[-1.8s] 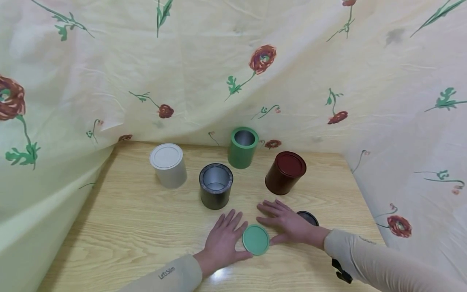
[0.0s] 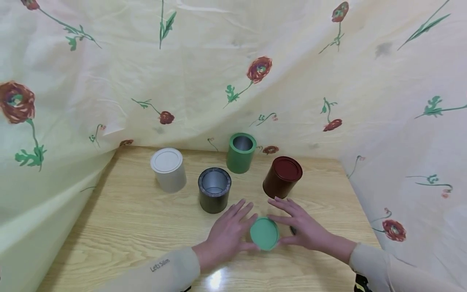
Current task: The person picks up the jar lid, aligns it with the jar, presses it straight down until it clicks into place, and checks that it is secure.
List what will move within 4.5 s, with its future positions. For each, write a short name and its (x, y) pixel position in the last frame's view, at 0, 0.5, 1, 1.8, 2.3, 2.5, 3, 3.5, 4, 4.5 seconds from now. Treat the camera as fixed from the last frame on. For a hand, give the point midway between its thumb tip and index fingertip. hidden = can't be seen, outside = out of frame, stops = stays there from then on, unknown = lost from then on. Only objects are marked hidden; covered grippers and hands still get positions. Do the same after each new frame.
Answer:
green jar lid: (264, 234) (265, 219) (255, 193) (246, 163) (245, 157) (245, 156) (244, 151) (243, 150) stops
left hand: (266, 233) (265, 217) (256, 191) (246, 163) (246, 156) (245, 155) (244, 150) unknown
right hand: (279, 232) (281, 217) (271, 191) (262, 162) (260, 156) (259, 155) (258, 150) stops

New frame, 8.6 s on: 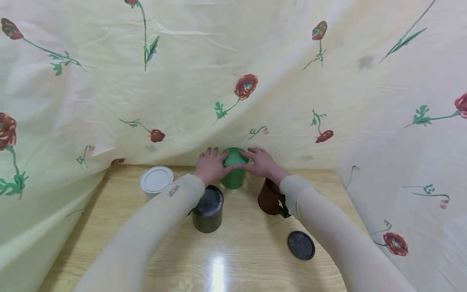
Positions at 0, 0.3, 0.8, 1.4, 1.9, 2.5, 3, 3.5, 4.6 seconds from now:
left hand: (240, 158) (239, 160) (247, 169) (271, 200) (284, 224) (294, 240) (296, 243) (298, 245) (300, 247)
right hand: (248, 158) (250, 159) (263, 170) (293, 195) (309, 217) (316, 236) (315, 241) (316, 244) (313, 250)

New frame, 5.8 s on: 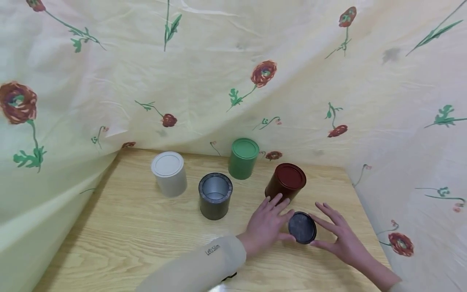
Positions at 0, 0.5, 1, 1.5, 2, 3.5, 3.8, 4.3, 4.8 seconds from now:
black jar lid: (302, 228) (302, 213) (292, 198) (276, 182) (257, 174) (220, 177) (219, 179) (217, 184) (216, 186)
left hand: (303, 226) (301, 212) (292, 196) (276, 181) (256, 174) (219, 176) (218, 178) (216, 183) (215, 185)
right hand: (319, 230) (319, 216) (310, 200) (295, 184) (275, 175) (237, 177) (235, 179) (233, 182) (232, 185)

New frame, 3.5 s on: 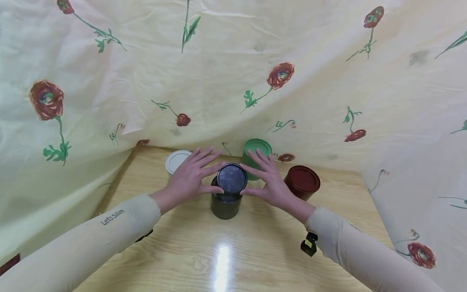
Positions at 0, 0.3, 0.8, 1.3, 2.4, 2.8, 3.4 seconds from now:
black jar lid: (232, 178) (231, 180) (228, 185) stops
left hand: (231, 178) (229, 180) (227, 184) (227, 186) (230, 186) stops
right hand: (249, 179) (247, 181) (245, 185) (243, 188) unknown

